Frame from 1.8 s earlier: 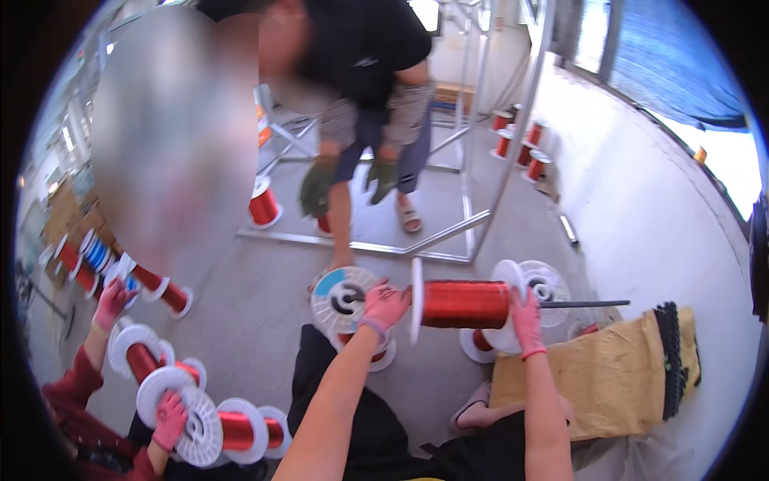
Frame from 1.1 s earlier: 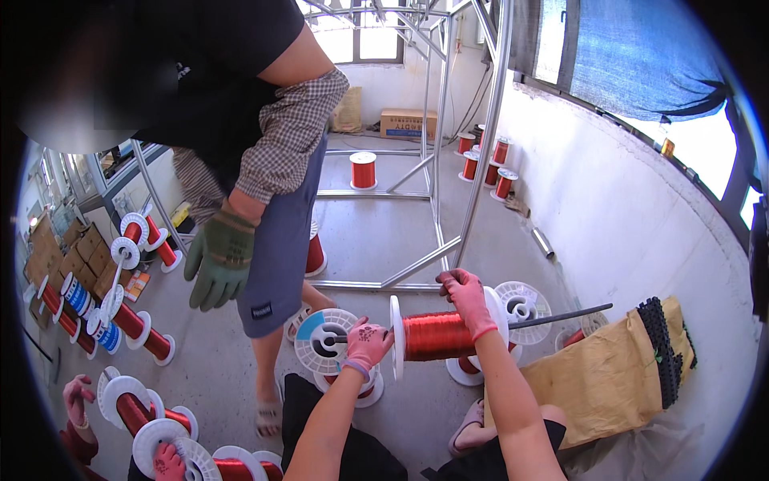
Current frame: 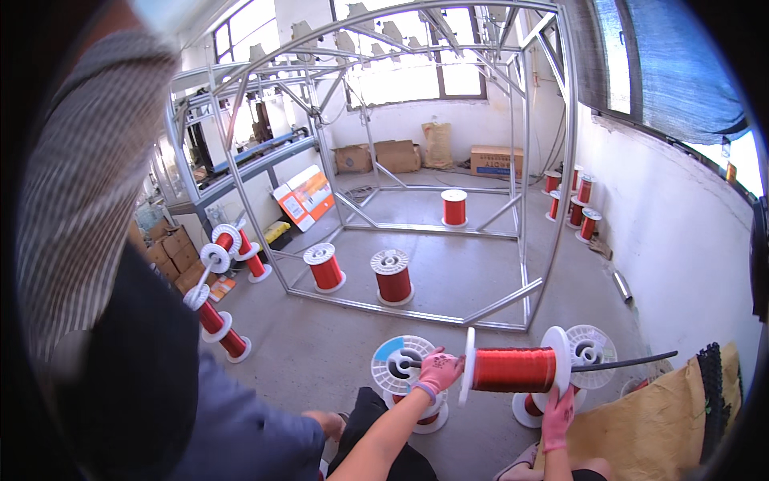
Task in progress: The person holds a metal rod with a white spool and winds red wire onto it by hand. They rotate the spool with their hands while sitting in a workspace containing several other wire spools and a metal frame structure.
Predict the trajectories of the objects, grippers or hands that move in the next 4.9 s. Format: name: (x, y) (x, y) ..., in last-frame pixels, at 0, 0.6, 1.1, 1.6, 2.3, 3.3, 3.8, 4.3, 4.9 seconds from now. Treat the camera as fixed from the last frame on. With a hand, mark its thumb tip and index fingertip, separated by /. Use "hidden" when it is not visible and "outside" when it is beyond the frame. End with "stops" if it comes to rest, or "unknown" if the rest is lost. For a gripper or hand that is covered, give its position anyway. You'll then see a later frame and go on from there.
long dark metal rod: (577, 368) (589, 369) (608, 368) (600, 368) (615, 367) (602, 367) (607, 368) (611, 369) (592, 368)
right hand: (554, 389)/(562, 384) (562, 356)/(571, 346) (586, 344)/(592, 333) (400, 232)/(413, 184) (362, 193)/(382, 161) (513, 225)/(506, 229) (506, 238)/(500, 244) (512, 244)/(505, 249) (561, 359)/(569, 355)

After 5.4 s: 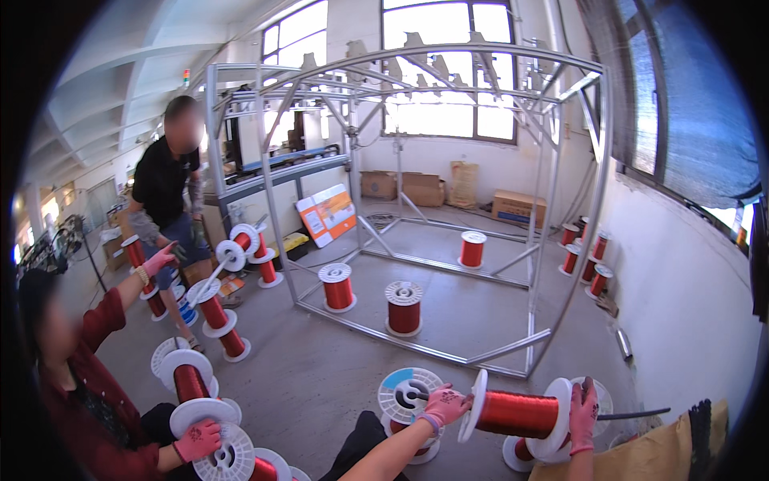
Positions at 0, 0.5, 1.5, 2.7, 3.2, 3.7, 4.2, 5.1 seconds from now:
long dark metal rod: (601, 417) (583, 420) (575, 416) (573, 414) (587, 417) (596, 417) (600, 417) (574, 418)
right hand: (579, 389)/(585, 382) (585, 425)/(592, 418) (554, 437)/(557, 435) (545, 441)/(558, 429) (559, 420)/(575, 412) (568, 404)/(580, 396) (577, 402)/(588, 395) (535, 471)/(542, 467)

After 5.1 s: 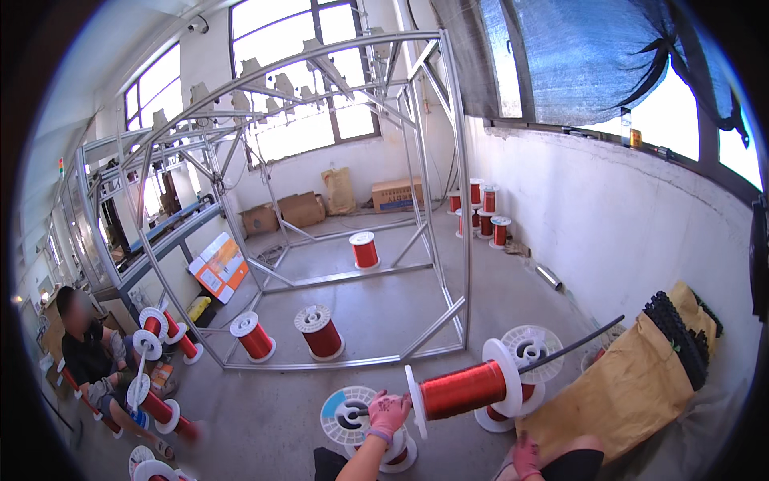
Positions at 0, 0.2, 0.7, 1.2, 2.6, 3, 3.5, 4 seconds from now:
long dark metal rod: (525, 369) (549, 359) (518, 371) (524, 371) (542, 361) (522, 372) (526, 371) (537, 365)
right hand: (516, 429)/(521, 422) (523, 367)/(532, 355) (525, 396)/(528, 387) (513, 428)/(518, 422) (511, 359)/(519, 345) (529, 415)/(532, 410) (520, 442)/(525, 435) (471, 302)/(471, 304)

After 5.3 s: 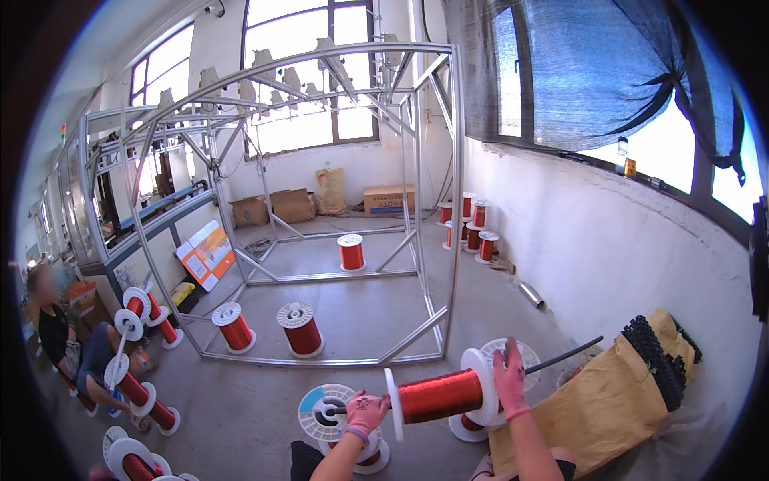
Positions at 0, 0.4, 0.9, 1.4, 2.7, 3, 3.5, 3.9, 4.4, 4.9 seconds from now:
white spool of red wire: (441, 396) (431, 397) (441, 398) (439, 396) (475, 392) (441, 397) (440, 397) (442, 396) stops
long dark metal rod: (531, 369) (493, 379) (504, 384) (501, 380) (537, 381) (515, 376) (514, 376) (524, 371) (511, 379) (509, 381)
right hand: (499, 357)/(508, 345) (492, 425)/(500, 411) (496, 427)/(502, 420) (482, 421)/(491, 409) (499, 444)/(507, 433) (484, 376)/(495, 363) (479, 371)/(494, 353) (501, 387)/(510, 373) (505, 429)/(512, 419) (488, 433)/(495, 427)

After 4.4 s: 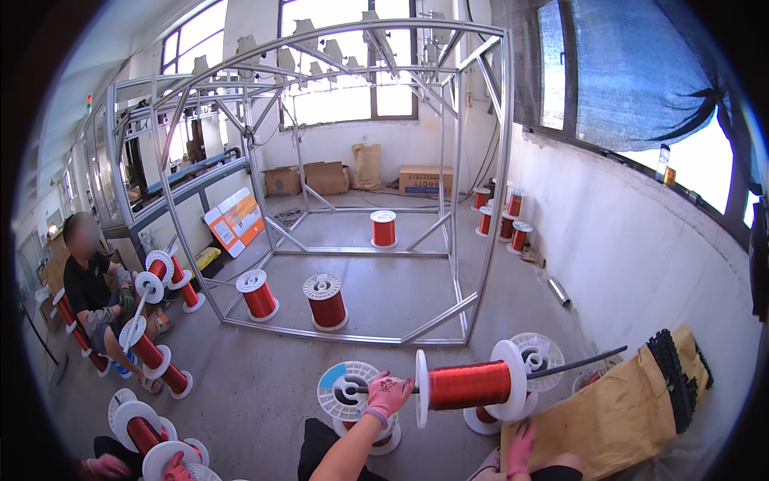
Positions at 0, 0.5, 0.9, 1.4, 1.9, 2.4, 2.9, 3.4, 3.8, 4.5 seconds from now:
long dark metal rod: (532, 375) (530, 377) (540, 374) (548, 372) (550, 371) (553, 372) (531, 374) (536, 373) (538, 373) (553, 369)
right hand: (518, 425)/(526, 416) (501, 428)/(509, 422) (509, 362)/(522, 352) (523, 356)/(536, 344) (527, 365)/(534, 354) (533, 376)/(539, 364) (531, 403)/(536, 395) (510, 368)/(516, 364) (510, 366)/(515, 363) (519, 344)/(530, 332)

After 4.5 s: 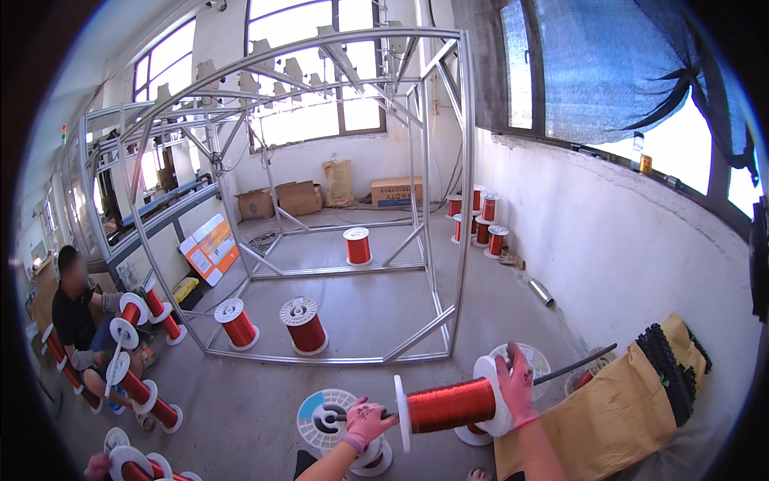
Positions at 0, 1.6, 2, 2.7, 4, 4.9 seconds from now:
white spool of red wire: (451, 405) (455, 316) stops
left hand: (400, 416)/(383, 416) outside outside outside outside/(394, 471) outside/(397, 471)
right hand: (499, 361)/(511, 346) (391, 162)/(395, 162) (386, 159)/(387, 160) (388, 162)/(389, 160) (393, 148)/(392, 157) (416, 186)/(413, 189)

